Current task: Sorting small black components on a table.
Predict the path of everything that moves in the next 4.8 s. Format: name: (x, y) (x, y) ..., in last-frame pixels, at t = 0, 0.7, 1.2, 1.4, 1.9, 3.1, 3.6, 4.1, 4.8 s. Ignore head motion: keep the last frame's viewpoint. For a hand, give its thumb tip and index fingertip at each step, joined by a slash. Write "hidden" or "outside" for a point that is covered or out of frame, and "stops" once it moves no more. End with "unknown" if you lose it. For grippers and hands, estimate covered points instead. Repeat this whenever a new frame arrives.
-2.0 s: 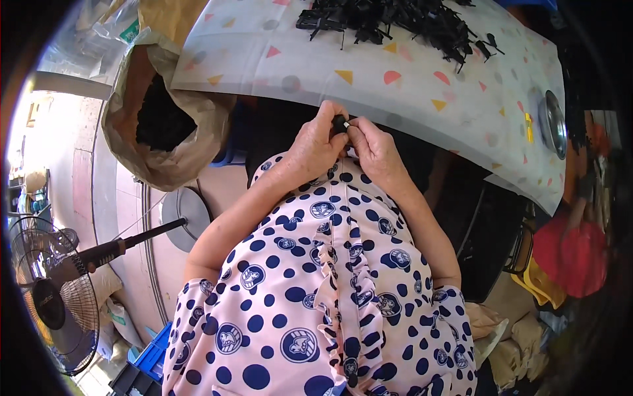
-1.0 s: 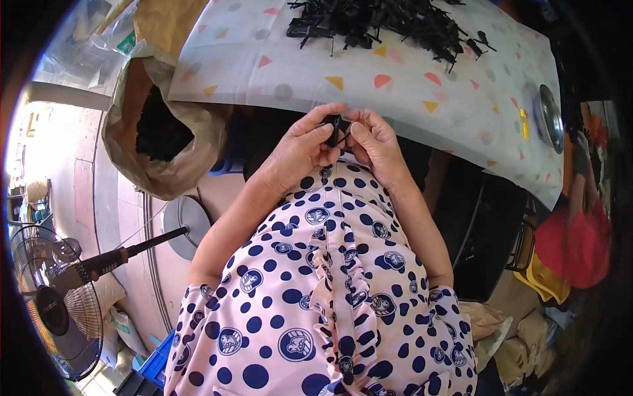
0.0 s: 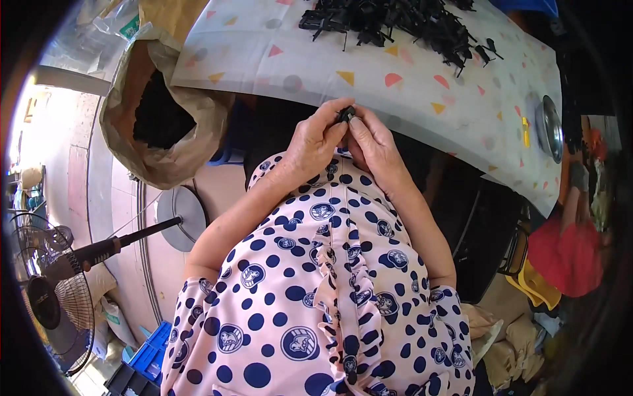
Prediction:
small black plastic part: (344, 115) (343, 120) (331, 140) (325, 145) hidden hidden hidden hidden hidden
small black plastic part: hidden hidden (450, 58) (448, 61) (465, 81) (353, 87) (357, 108) (355, 112) (336, 119)
woven sack of black parts: (161, 111) (161, 111) (161, 111) (161, 111) (161, 111) (161, 111) (161, 112) (149, 115) (128, 121)
left hand: (341, 125)/(351, 104) (345, 125)/(356, 104) (339, 117)/(344, 126) (339, 118)/(342, 127) (430, 69)/(432, 59) (190, 164)/(212, 170) (170, 161)/(194, 166) (171, 165)/(175, 157) (202, 167)/(187, 153)
right hand: (355, 117)/(341, 111) (350, 121)/(342, 112) (457, 78)/(456, 68) (454, 84)/(453, 77) (460, 98)/(460, 91) (374, 91)/(370, 96) (373, 106)/(370, 112) (371, 109)/(366, 114) (351, 114)/(348, 120)

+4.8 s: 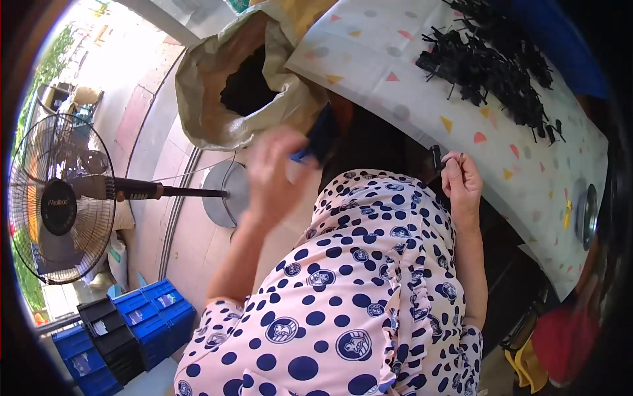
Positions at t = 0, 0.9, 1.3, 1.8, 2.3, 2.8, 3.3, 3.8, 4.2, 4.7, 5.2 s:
small black plastic part: (435, 158) (430, 163) (432, 165) (432, 167) (430, 159) (437, 167) (429, 165) (422, 162) (417, 161) (421, 158) (424, 162)
small metal trimming blade: hidden hidden hidden hidden (456, 150) (463, 159) (451, 161) (437, 164) (426, 166) (427, 158) (453, 158)
woven sack of black parts: (247, 81) (251, 81) (246, 87) (247, 84) (247, 84) (262, 89) stops
left hand: (305, 155)/(299, 137) (305, 90)/(287, 84) (281, 94)/(277, 89) (288, 81)/(282, 79) (296, 84)/(291, 76) (322, 133)/(320, 100) (421, 187)/(412, 151) (429, 177)/(428, 158) (421, 173)/(421, 156) (419, 165)/(426, 148) (422, 155)/(434, 140)
right hand: (449, 159)/(444, 163) (444, 163)/(438, 166) (445, 165)/(439, 167) (444, 165)/(437, 169) (445, 154)/(437, 157) (452, 160)/(445, 162) (449, 165)/(442, 166) (439, 167)/(433, 168) (431, 170)/(423, 170) (430, 163)/(426, 159) (442, 164)/(436, 156)

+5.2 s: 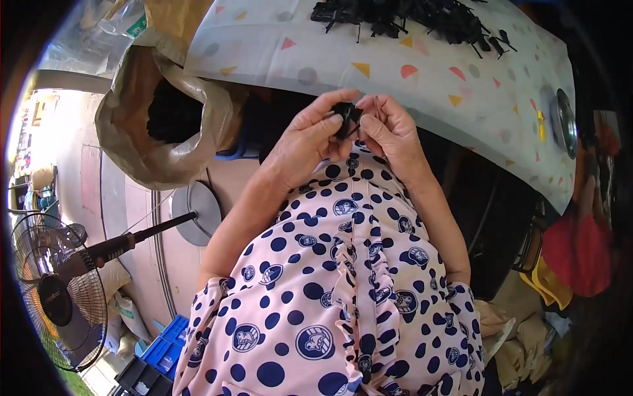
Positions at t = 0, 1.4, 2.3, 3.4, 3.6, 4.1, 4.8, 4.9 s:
small black plastic part: (344, 119) (351, 112) (328, 139) hidden hidden hidden (339, 148) (342, 156)
small black plastic part: hidden hidden (402, 43) (361, 113) (358, 116) (362, 111) (366, 119) (369, 129)
small metal trimming blade: (376, 103) (355, 111) (408, 49) (371, 117) (367, 119) (368, 109) (391, 106) (391, 110)
left hand: (337, 113)/(349, 91) (347, 121)/(358, 94) (336, 108)/(340, 117) (370, 127)/(367, 102) (366, 130)/(362, 108) (361, 124)/(363, 103) (359, 117)/(371, 98) (370, 125)/(386, 111)
right hand: (364, 114)/(357, 108) (355, 116)/(343, 108) (398, 55)/(392, 64) (381, 122)/(374, 123) (374, 124)/(368, 126) (370, 120)/(368, 118) (381, 114)/(372, 104) (383, 118)/(368, 108)

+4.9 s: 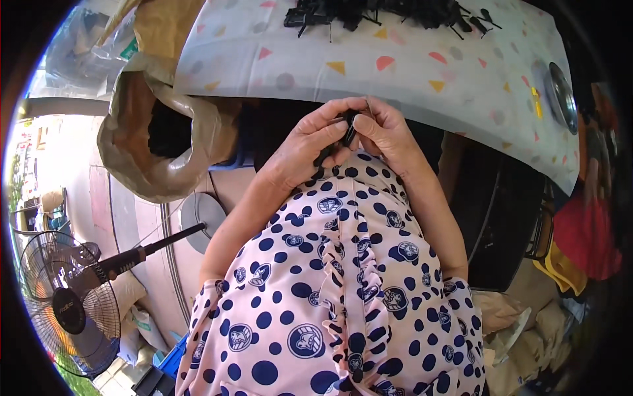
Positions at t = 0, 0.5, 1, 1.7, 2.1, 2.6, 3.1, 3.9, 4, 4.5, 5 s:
small black plastic part: (347, 127) (344, 111) (335, 105) (156, 129) hidden hidden hidden hidden hidden hidden hidden
small black plastic part: hidden hidden hidden (345, 17) (344, 32) (355, 77) (345, 88) (345, 95) (345, 96) (342, 99) (345, 112)
small metal trimming blade: (368, 105) (356, 109) (346, 105) (347, 13) (351, 26) (369, 81) (351, 94) (350, 97) (355, 97) (371, 88) (363, 97)
left hand: (346, 122)/(363, 106) (342, 124)/(347, 97) (331, 116)/(335, 89) (162, 135)/(153, 115) (319, 87)/(284, 41) (360, 96)/(351, 67) (342, 100)/(347, 77) (337, 103)/(345, 82) (339, 103)/(347, 81) (337, 100)/(344, 80) (350, 128)/(354, 96)
right hand: (359, 114)/(346, 106) (358, 111)/(346, 106) (339, 109)/(332, 98) (343, 26)/(349, 11) (340, 34)/(346, 42) (354, 77)/(352, 76) (358, 88)/(345, 78) (347, 100)/(340, 94) (352, 101)/(345, 92) (361, 94)/(357, 94) (352, 107)/(360, 113)

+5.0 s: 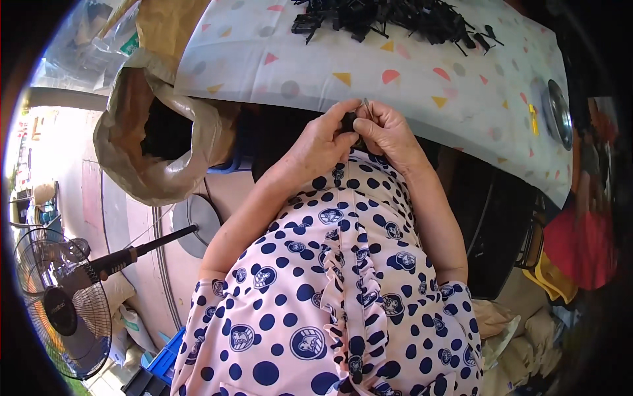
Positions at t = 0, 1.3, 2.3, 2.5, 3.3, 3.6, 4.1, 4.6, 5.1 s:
small black plastic part: (348, 122) (321, 82) (302, 85) (308, 89) hidden hidden (286, 92) (288, 136) hidden
small black plastic part: hidden hidden (321, 57) (327, 65) (293, 71) (289, 72) (304, 70) (305, 93) (336, 106)
small metal trimming blade: (367, 108) (329, 78) (340, 61) (336, 62) (299, 70) (296, 70) (315, 76) (328, 70) (348, 100)
left hand: (352, 138)/(357, 106) (327, 95)/(323, 77) (333, 87)/(317, 47) (337, 90)/(327, 52) (298, 89)/(291, 59) (292, 87)/(286, 56) (303, 77)/(298, 54) (299, 94)/(306, 73) (342, 124)/(344, 91)
right hand: (356, 118)/(363, 124) (331, 82)/(327, 82) (331, 66)/(322, 71) (330, 69)/(332, 64) (299, 65)/(290, 69) (291, 67)/(289, 69) (316, 77)/(311, 70) (320, 78)/(317, 81) (344, 108)/(343, 116)

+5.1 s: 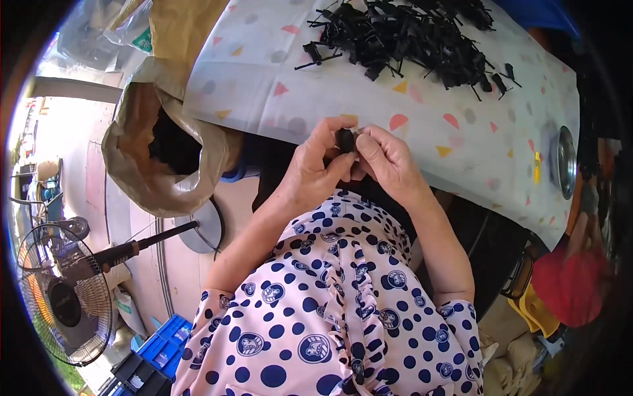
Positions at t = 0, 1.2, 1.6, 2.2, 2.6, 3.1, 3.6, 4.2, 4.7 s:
small black plastic part: (313, 52) (307, 57) (303, 137) (326, 164) (321, 165) (302, 152) (337, 178) (320, 157) (317, 158)
small metal trimming blade: (357, 136) (330, 62) (339, 146) (341, 157) (333, 158) (336, 151) (357, 147) (336, 150) (332, 148)
left hand: (350, 158)/(354, 125) (184, 140)/(159, 123) (328, 154)/(320, 112) (345, 169)/(340, 144) (330, 170)/(329, 152) (314, 148)/(314, 127) (339, 175)/(355, 152) (330, 161)/(332, 137) (325, 160)/(328, 139)
right hand: (353, 144)/(351, 150) (332, 70)/(330, 62) (332, 151)/(332, 153) (346, 162)/(342, 162) (337, 162)/(337, 161) (341, 149)/(337, 143) (348, 161)/(340, 153) (336, 151)/(325, 139) (330, 157)/(322, 147)

